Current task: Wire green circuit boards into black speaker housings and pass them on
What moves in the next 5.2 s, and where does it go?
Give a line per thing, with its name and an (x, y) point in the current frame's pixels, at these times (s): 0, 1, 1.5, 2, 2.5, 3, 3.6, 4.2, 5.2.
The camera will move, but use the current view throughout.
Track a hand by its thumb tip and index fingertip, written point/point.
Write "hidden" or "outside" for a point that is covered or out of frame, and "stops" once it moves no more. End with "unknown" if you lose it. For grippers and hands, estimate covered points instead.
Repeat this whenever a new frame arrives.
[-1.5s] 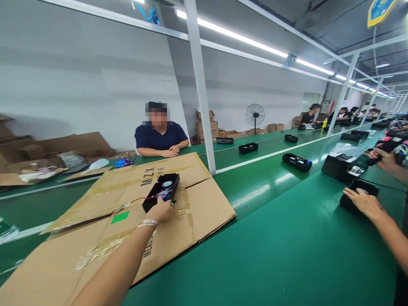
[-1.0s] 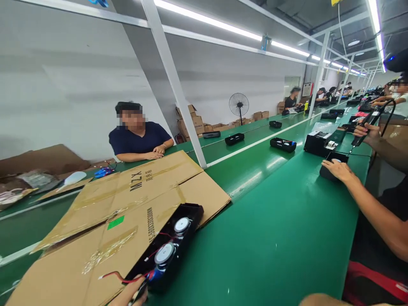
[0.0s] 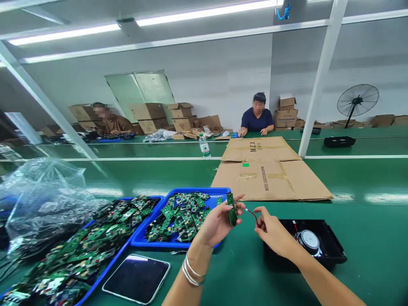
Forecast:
black speaker housing: (305, 243) (305, 243) (305, 243) (305, 243) (305, 243) (305, 243) (301, 236) stops
green circuit board: (231, 208) (252, 224) (255, 219) (256, 225) (257, 230) (260, 240) (286, 242) (279, 216) (280, 222)
left hand: (234, 207)/(243, 197) (256, 228)/(255, 225) (263, 226)/(260, 216) (261, 223)/(261, 216) (263, 233)/(264, 220) (262, 240)/(266, 224) (295, 251)/(293, 240) (285, 219)/(280, 213) (279, 225)/(286, 218)
right hand: (255, 227)/(251, 213) (264, 217)/(261, 222) (265, 215)/(264, 219) (265, 220)/(261, 226) (263, 227)/(260, 235) (267, 238)/(261, 236) (310, 215)/(306, 219) (290, 223)/(288, 225) (286, 230)/(290, 241)

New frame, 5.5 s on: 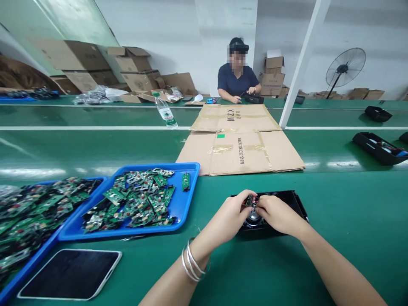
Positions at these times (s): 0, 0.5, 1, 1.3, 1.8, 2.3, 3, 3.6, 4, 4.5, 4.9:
left hand: (250, 208)/(260, 199) (251, 208)/(261, 200) (250, 205)/(261, 199) (251, 204)/(260, 198) (253, 207)/(259, 201) (253, 215)/(253, 209) (251, 206)/(251, 201) (249, 204)/(253, 195) (250, 204)/(252, 190) (249, 206)/(259, 196) (247, 204)/(261, 195)
right hand: (257, 207)/(258, 216) (258, 208)/(258, 217) (257, 209)/(256, 204) (257, 208)/(257, 206) (256, 211)/(262, 212) (262, 199)/(261, 204) (270, 195)/(268, 198) (259, 206)/(259, 210) (259, 205)/(262, 212) (258, 208)/(257, 209) (252, 212)/(257, 210)

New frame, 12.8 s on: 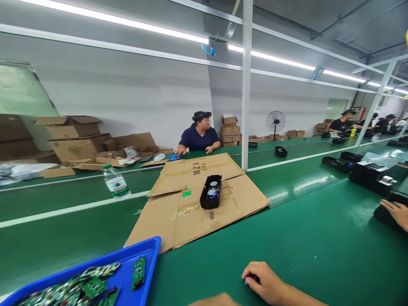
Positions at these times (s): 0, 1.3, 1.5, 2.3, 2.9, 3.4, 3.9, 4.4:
black speaker housing: (212, 191) (232, 257) (237, 273) (228, 282) stops
green circuit board: (138, 272) (138, 272) (138, 272) (140, 275) (179, 299) (194, 293) (198, 293) (188, 304)
right hand: (250, 279)/(244, 282) (267, 229)/(265, 227) (266, 230)/(265, 229) (261, 249)/(260, 238) (210, 276)/(211, 239) (209, 297)/(207, 273) (205, 305)/(200, 281) outside/(190, 293)

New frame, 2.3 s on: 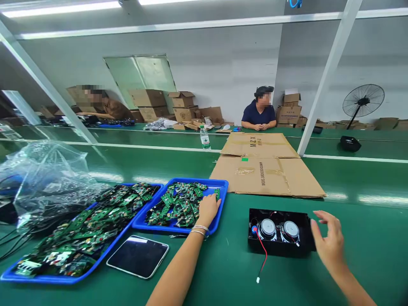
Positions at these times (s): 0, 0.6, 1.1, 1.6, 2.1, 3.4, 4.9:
green circuit board: (217, 195) (258, 212) (273, 213) (273, 215) (264, 218) (244, 202) (247, 213)
left hand: (220, 199)/(217, 195) (248, 219)/(243, 186) (248, 222)/(257, 217) (247, 225)/(258, 224) (245, 211)/(249, 211) (250, 204)/(249, 204) (253, 201)/(251, 216)
right hand: (310, 223)/(311, 215) (272, 214)/(274, 192) (273, 225)/(272, 210) (269, 228)/(267, 212) (259, 229)/(257, 215) (259, 213)/(257, 216) (256, 212)/(256, 222)

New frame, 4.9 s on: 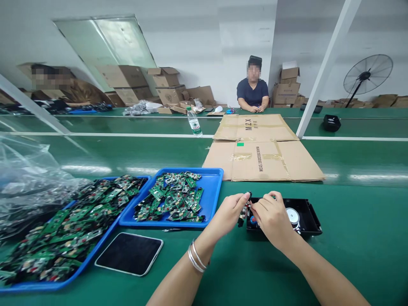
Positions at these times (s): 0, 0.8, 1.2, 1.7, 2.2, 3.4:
green circuit board: (245, 211) (247, 208) (246, 209) (244, 214) (269, 249) (266, 212)
left hand: (251, 194)/(248, 210) (252, 198)/(246, 214) (251, 197)/(248, 214) (254, 219)/(258, 215) (271, 253)/(273, 242) (268, 211)/(267, 208)
right hand: (255, 205)/(255, 215) (253, 207)/(254, 220) (252, 207)/(250, 216) (288, 212)/(282, 210) (299, 232)/(298, 229) (283, 212)/(282, 211)

